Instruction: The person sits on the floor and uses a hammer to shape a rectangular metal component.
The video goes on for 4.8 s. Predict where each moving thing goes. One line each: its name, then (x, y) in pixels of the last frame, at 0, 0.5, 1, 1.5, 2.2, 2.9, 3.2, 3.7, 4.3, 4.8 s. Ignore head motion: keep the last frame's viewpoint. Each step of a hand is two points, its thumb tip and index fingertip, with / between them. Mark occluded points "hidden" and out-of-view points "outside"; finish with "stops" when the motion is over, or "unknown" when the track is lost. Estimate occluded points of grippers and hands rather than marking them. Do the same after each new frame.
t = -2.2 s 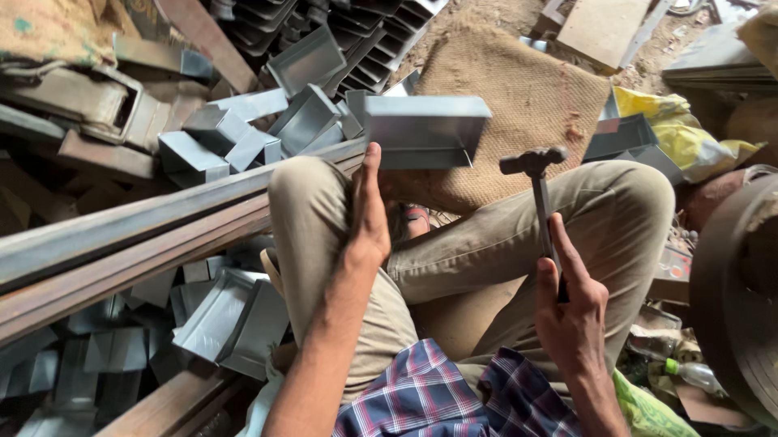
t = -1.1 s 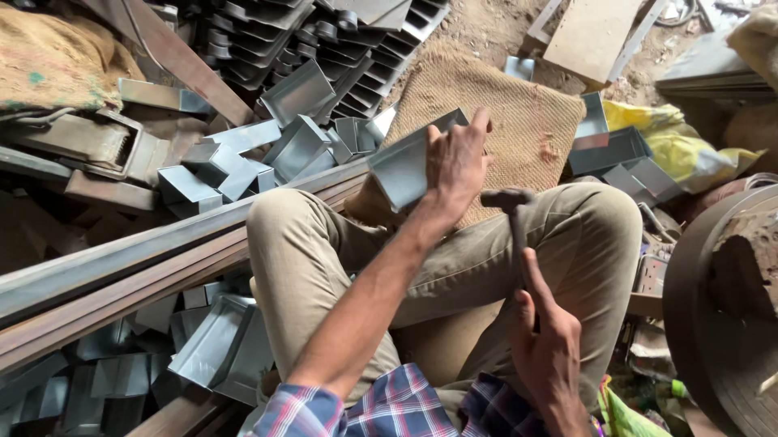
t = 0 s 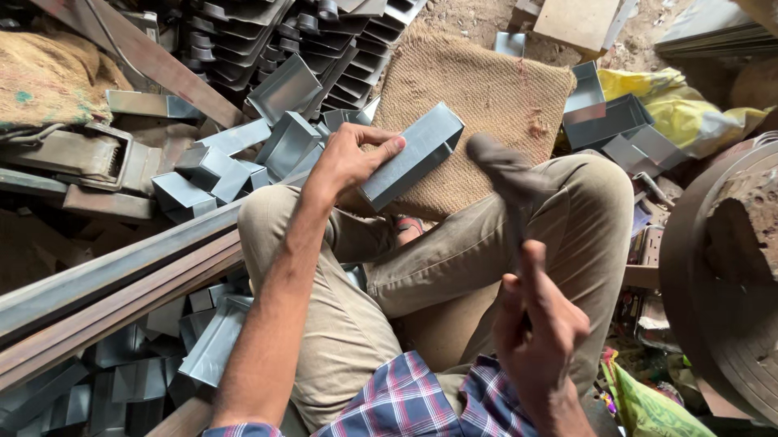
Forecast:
rectangular sheet-metal box: (411, 155) (413, 169) (424, 172) (401, 146) (404, 150) (397, 163) (399, 164) (398, 178) (392, 169) (438, 167)
ball-peen hammer: (515, 206) (505, 239) (489, 249) (511, 200) (501, 210) (580, 212) (490, 194) (525, 210) (543, 216) (532, 212)
left hand: (401, 144)/(395, 138) (415, 167)/(404, 150) (437, 202)/(406, 141) (426, 179)/(391, 108) (425, 189)/(393, 111) (438, 205)/(364, 140) (437, 202)/(360, 139) (435, 214)/(362, 148) (416, 174)/(404, 149) (446, 189)/(420, 132)
right hand: (513, 278)/(535, 244) (512, 305)/(524, 259) (503, 307)/(510, 264) (523, 274)/(542, 226) (487, 262)/(502, 227) (558, 300)/(588, 249) (515, 278)/(513, 217) (528, 283)/(542, 232) (539, 289)/(559, 239) (536, 281)/(548, 229)

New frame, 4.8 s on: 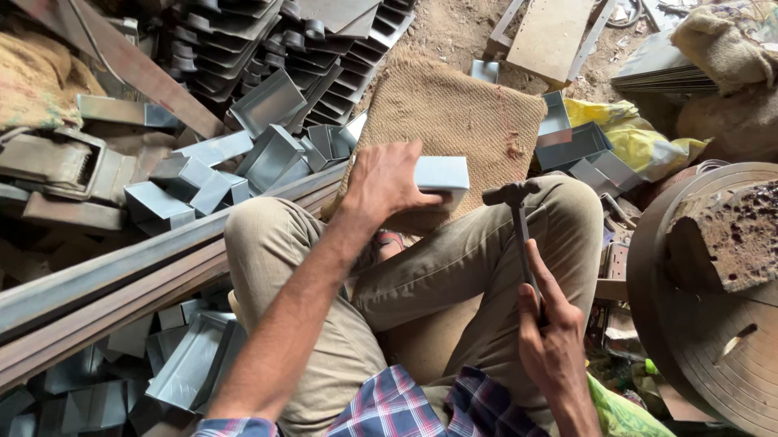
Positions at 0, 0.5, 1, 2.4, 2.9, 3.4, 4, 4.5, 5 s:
rectangular sheet-metal box: (428, 178) (428, 188) (427, 186) (368, 158) (365, 156) (368, 156) (396, 185) (396, 181) (376, 166)
ball-peen hammer: (519, 223) (525, 184) (475, 187) (534, 208) (514, 210) (444, 203) (507, 206) (452, 182) (484, 233)
left hand: (436, 200)/(412, 145) (448, 210)/(408, 180) (442, 210)/(403, 181) (366, 179)/(355, 189) (362, 177)/(354, 187) (364, 179)/(356, 187) (380, 201)/(385, 161) (383, 203)/(379, 166) (370, 180)/(374, 183)
right hand: (522, 289)/(534, 240) (523, 269)/(533, 219) (481, 254)/(484, 204) (541, 292)/(565, 238) (514, 281)/(528, 229) (464, 277)/(462, 220) (517, 280)/(527, 230) (458, 248)/(466, 194) (491, 287)/(486, 282)

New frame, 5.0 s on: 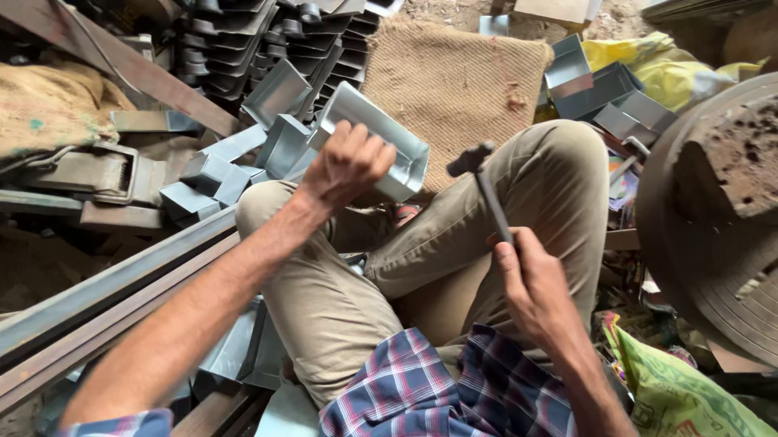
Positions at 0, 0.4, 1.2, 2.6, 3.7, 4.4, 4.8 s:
rectangular sheet-metal box: (372, 143) (374, 154) (388, 162) (358, 141) (399, 173) (404, 170) (402, 167)
ball-peen hammer: (486, 192) (516, 154) (471, 175) (470, 167) (518, 138) (579, 100) (489, 144)
left hand: (370, 158)/(372, 160) (377, 175)/(367, 185) (382, 178)/(377, 150) (364, 166)/(358, 169) (377, 177)/(389, 158) (381, 185)/(398, 155) (381, 190)/(397, 152)
right hand: (500, 245)/(497, 242) (510, 227)/(515, 216) (486, 232)/(488, 232) (489, 226)/(491, 223) (510, 210)/(509, 210) (530, 196)/(521, 203) (483, 214)/(481, 222)

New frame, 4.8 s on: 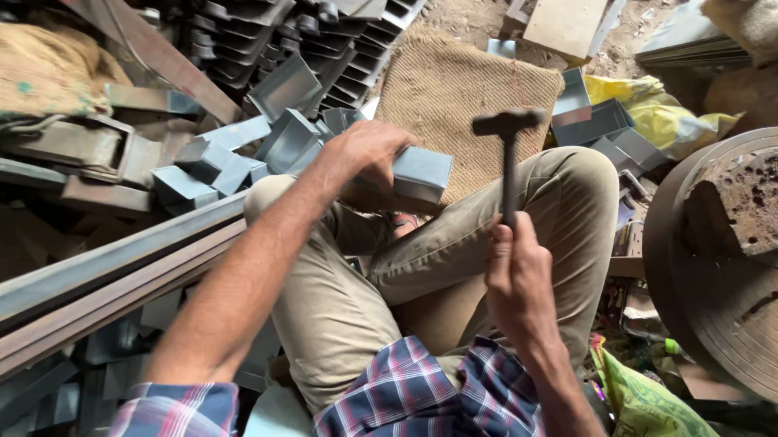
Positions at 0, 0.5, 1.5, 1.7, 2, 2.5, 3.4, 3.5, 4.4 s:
rectangular sheet-metal box: (407, 174) (419, 185) (402, 143) (403, 141) (403, 140) (404, 145) (403, 142) (399, 147) (407, 147)
ball-peen hammer: (509, 164) (525, 220) (511, 184) (548, 157) (507, 152) (492, 169) (449, 179) (468, 177) (542, 158)
left hand: (384, 193)/(404, 158) (431, 184)/(408, 146) (428, 184)/(374, 128) stops
right hand: (496, 229)/(491, 236) (519, 274)/(513, 278) (516, 248)/(510, 254) (524, 230)/(529, 231) (512, 231)/(513, 237) (491, 235)/(495, 236) (460, 237)/(473, 239) (480, 240)/(486, 244) (512, 229)/(511, 232)

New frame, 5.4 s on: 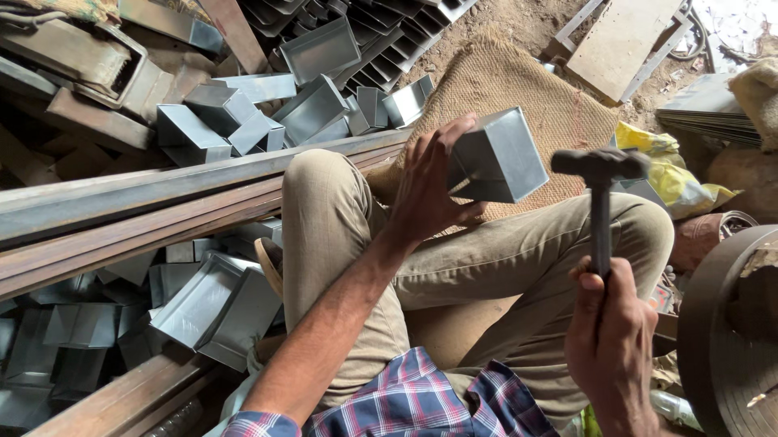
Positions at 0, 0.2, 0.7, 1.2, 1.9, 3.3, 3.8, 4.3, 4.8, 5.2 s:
rectangular sheet-metal box: (496, 158) (483, 144) (473, 126) (492, 180) (451, 156) (436, 169) (503, 216) (472, 141) stops
ball-peen hammer: (601, 209) (594, 186) (612, 222) (625, 263) (571, 265) (500, 257) (577, 180) (634, 185) (592, 210) (618, 197)
left hand: (493, 207)/(467, 125) (491, 195)/(459, 115) (467, 175)/(460, 142) (479, 198)/(483, 197) (454, 148)/(416, 128) (433, 141)/(413, 104) (476, 142)/(459, 134) (491, 198)/(469, 96) (483, 196)/(453, 95) (481, 197)/(452, 92)
right hand: (601, 268)/(588, 271) (595, 252)/(588, 256) (609, 282)/(592, 286) (617, 320)/(599, 320) (577, 321)/(567, 320) (507, 308)/(509, 319) (509, 246)/(532, 247) (595, 249)/(579, 219) (573, 271)/(565, 263) (594, 262)/(579, 263)

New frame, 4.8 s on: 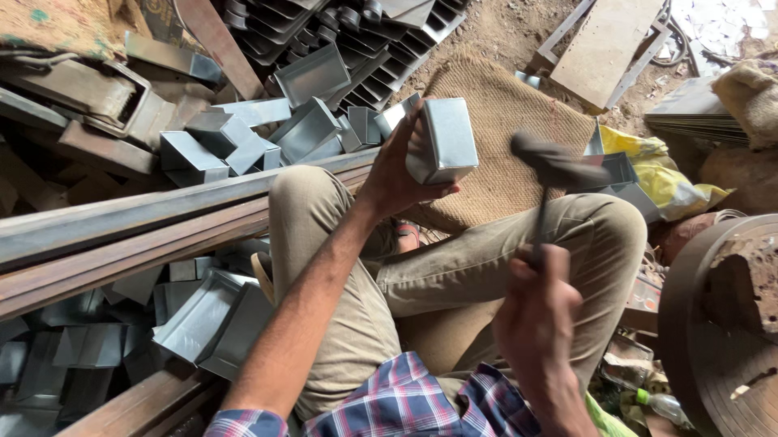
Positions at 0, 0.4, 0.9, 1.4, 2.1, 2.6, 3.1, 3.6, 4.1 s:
rectangular sheet-metal box: (441, 142) (440, 141) (458, 176) (455, 211) (445, 158) (443, 161) (456, 197) (434, 147) (434, 147)
ball-peen hammer: (547, 200) (568, 186) (546, 155) (470, 193) (545, 220) (499, 229) (453, 198) (576, 140) (526, 176)
left hand: (459, 196)/(421, 102) (457, 197)/(420, 100) (480, 208)/(446, 129) (413, 152)/(431, 170) (417, 149)/(419, 138) (417, 150)/(416, 134) (402, 157)/(439, 165) (451, 198)/(410, 105) (446, 199)/(407, 107)
right hand: (532, 258)/(527, 252) (549, 248)/(540, 251) (486, 209)/(504, 207) (464, 243)/(491, 238) (525, 274)/(523, 269) (497, 283)/(497, 290) (441, 258)/(466, 254) (565, 200)/(548, 205) (551, 243)/(541, 245)

